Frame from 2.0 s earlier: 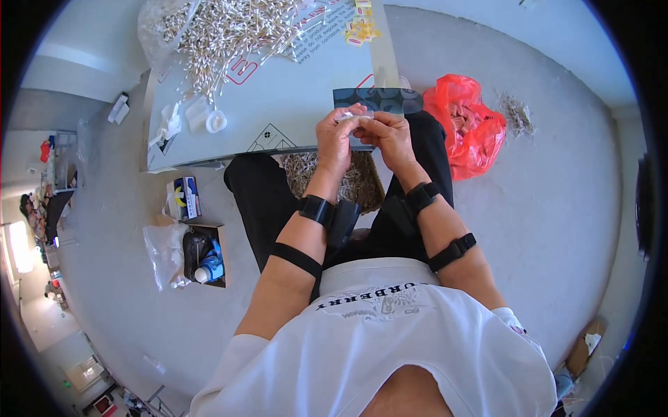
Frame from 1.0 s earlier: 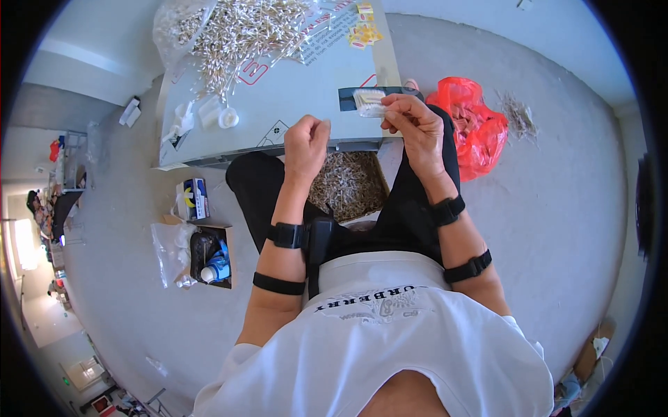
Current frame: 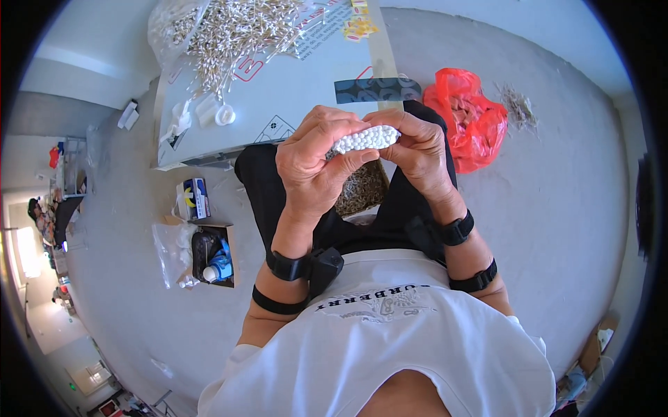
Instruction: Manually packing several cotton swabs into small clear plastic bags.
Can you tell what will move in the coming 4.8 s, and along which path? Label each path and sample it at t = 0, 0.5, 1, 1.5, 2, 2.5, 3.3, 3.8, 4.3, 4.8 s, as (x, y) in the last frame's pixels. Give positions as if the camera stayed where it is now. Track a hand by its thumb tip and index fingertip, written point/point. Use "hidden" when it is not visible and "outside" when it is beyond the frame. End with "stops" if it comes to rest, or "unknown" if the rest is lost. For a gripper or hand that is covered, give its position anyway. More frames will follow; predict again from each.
small clear bag filled with cotton swabs: (366, 139) (357, 141) (357, 140) (354, 130) (362, 138) (368, 147) (361, 125) (355, 118) (359, 134) (358, 119)
left hand: (380, 153)/(364, 125) (385, 154)/(371, 123) (387, 152)/(377, 128) (364, 144)/(358, 116) (372, 155)/(369, 127) (388, 157)/(389, 137) (361, 138)/(355, 117) (345, 122)/(324, 93) (365, 145)/(362, 118) (361, 125)/(356, 107)
right hand: (372, 147)/(368, 125) (364, 146)/(359, 125) (363, 140)/(356, 121) (363, 138)/(360, 120) (364, 135)/(362, 116) (361, 139)/(358, 122) (367, 137)/(366, 119) (367, 132)/(371, 115) (370, 143)/(369, 120) (368, 129)/(370, 107)

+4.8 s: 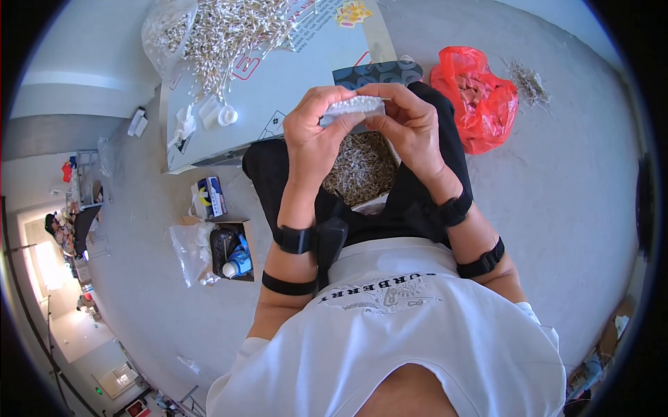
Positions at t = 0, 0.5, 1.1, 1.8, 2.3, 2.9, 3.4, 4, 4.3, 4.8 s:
small clear bag filled with cotton swabs: (354, 108) (359, 98) (361, 100) (363, 103) (362, 103) (362, 103) (366, 102) (368, 97) (364, 95) (358, 94)
left hand: (359, 113)/(350, 96) (358, 98)/(361, 90) (361, 98)/(361, 94) (368, 107)/(362, 98) (372, 109)/(364, 98) (372, 109)/(365, 99) (372, 109)/(366, 96) (364, 102)/(364, 84) (363, 98)/(364, 84) (348, 91)/(355, 88)
right hand: (366, 118)/(364, 95) (370, 92)/(365, 91) (373, 92)/(366, 94) (376, 107)/(368, 94) (378, 97)/(369, 94) (375, 99)/(370, 95) (377, 109)/(371, 93) (378, 103)/(371, 82) (378, 97)/(369, 82) (369, 87)/(363, 87)

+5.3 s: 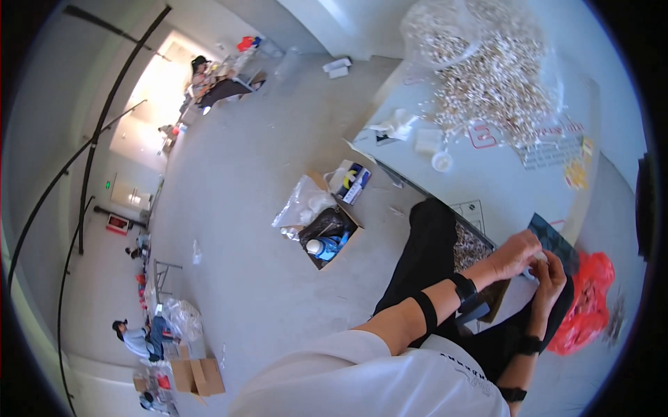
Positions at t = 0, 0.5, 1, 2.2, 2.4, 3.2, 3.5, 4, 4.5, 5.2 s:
small clear bag filled with cotton swabs: (540, 257) (536, 253) (533, 270) (509, 288) (533, 296) hidden hidden hidden hidden hidden
empty small clear plastic bag: hidden hidden hidden hidden hidden hidden hidden (428, 138) (427, 139) (497, 234)
left hand: (533, 261)/(536, 252) (534, 254)/(537, 247) (529, 269)/(531, 261) (505, 279)/(507, 278) (520, 279)/(529, 272) (463, 208)/(459, 207) (435, 157)/(433, 158) (438, 156)/(438, 156) (425, 147)/(416, 145) (485, 226)/(483, 226)
right hand: (542, 260)/(542, 251) (543, 254)/(543, 246) (542, 262)/(541, 266) (511, 298)/(518, 290) (544, 299)/(545, 301) (563, 303)/(562, 300) (551, 287)/(550, 283) (536, 285)/(535, 284) (530, 289)/(529, 288) (510, 253)/(515, 245)

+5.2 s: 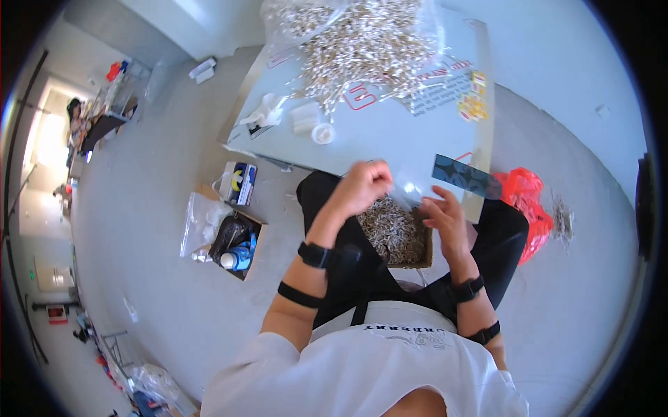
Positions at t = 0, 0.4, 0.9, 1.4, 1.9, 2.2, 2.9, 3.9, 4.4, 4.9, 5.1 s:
empty small clear plastic bag: (405, 191) (457, 193) (467, 201) (448, 214) (455, 216) (457, 213) (518, 188) (493, 190) (490, 189) (491, 184) (491, 184)
left hand: (390, 186)/(387, 187) (433, 202)/(434, 202) (446, 203)/(446, 206) (443, 198)/(436, 204) (452, 204)/(443, 210) (444, 203)/(443, 203) (503, 180)/(506, 178) (482, 171)/(482, 170) (471, 169)/(468, 162) (385, 128)/(387, 110) (384, 108)/(387, 91)
right hand: (425, 204)/(428, 194) (445, 202)/(449, 191) (449, 205)/(452, 195) (443, 211)/(448, 210) (451, 214)/(451, 215) (459, 213)/(461, 217) (504, 199)/(501, 202) (470, 195)/(467, 200) (473, 205)/(472, 215) (433, 138)/(439, 138) (408, 113)/(416, 108)

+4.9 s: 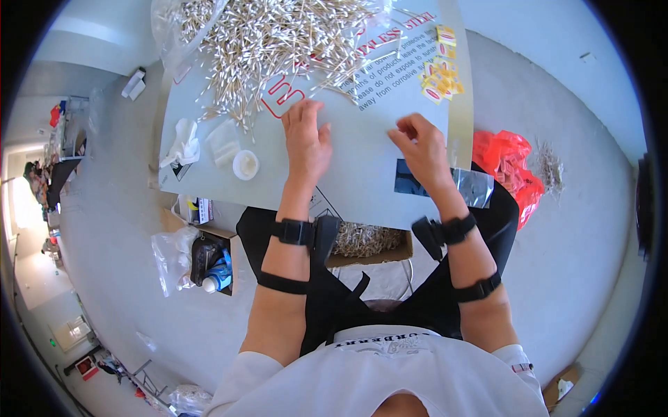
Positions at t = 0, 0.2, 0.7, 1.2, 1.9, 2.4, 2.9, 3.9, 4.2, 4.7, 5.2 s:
small bunch of wooden cotton swabs: hidden (338, 89) (358, 137) (360, 161) (364, 156) (365, 159) (377, 177) stops
left hand: (326, 129)/(324, 107) (322, 100)/(320, 77) (343, 133)/(341, 128) (333, 150)/(336, 132) (330, 151)/(334, 130) (354, 166)/(358, 145) (363, 120)/(353, 111) (346, 114)/(364, 100) (331, 102)/(332, 91) (352, 105)/(352, 98) (363, 143)/(365, 133)
right hand: (391, 133)/(399, 129) (354, 101)/(364, 92) (385, 152)/(386, 147) (383, 170)/(386, 165) (406, 162)/(402, 137) (382, 167)/(381, 134) (390, 181)/(395, 162) (387, 178)/(393, 160) (388, 177)/(395, 162) (387, 180)/(394, 161) (383, 181)/(392, 154)

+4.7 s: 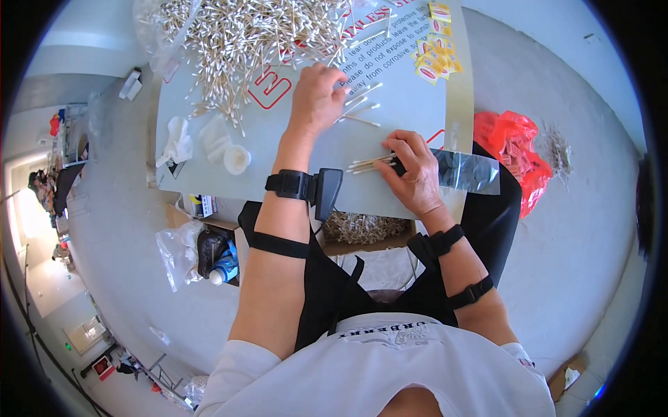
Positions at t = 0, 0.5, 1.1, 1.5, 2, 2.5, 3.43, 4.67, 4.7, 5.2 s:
small bunch of wooden cotton swabs: (372, 165) (371, 162) (370, 157) (370, 156) (369, 156) (372, 157) (378, 132) (379, 156) (380, 156) (392, 155)
left hand: (343, 89)/(342, 81) (356, 128)/(358, 118) (315, 65)/(315, 53) (329, 83)/(326, 78) (323, 81)/(320, 73) (321, 86)/(309, 91) (389, 140)/(364, 95) (365, 127)/(335, 94) (354, 122)/(327, 94) (378, 117)/(379, 94)
right hand: (383, 165)/(390, 146) (379, 167)/(386, 139) (380, 168)/(391, 136) (381, 165)/(391, 136) (381, 165)/(391, 137) (359, 97)/(352, 86) (397, 135)/(403, 119) (423, 128)/(420, 108) (426, 124)/(422, 104) (417, 102)/(415, 86)

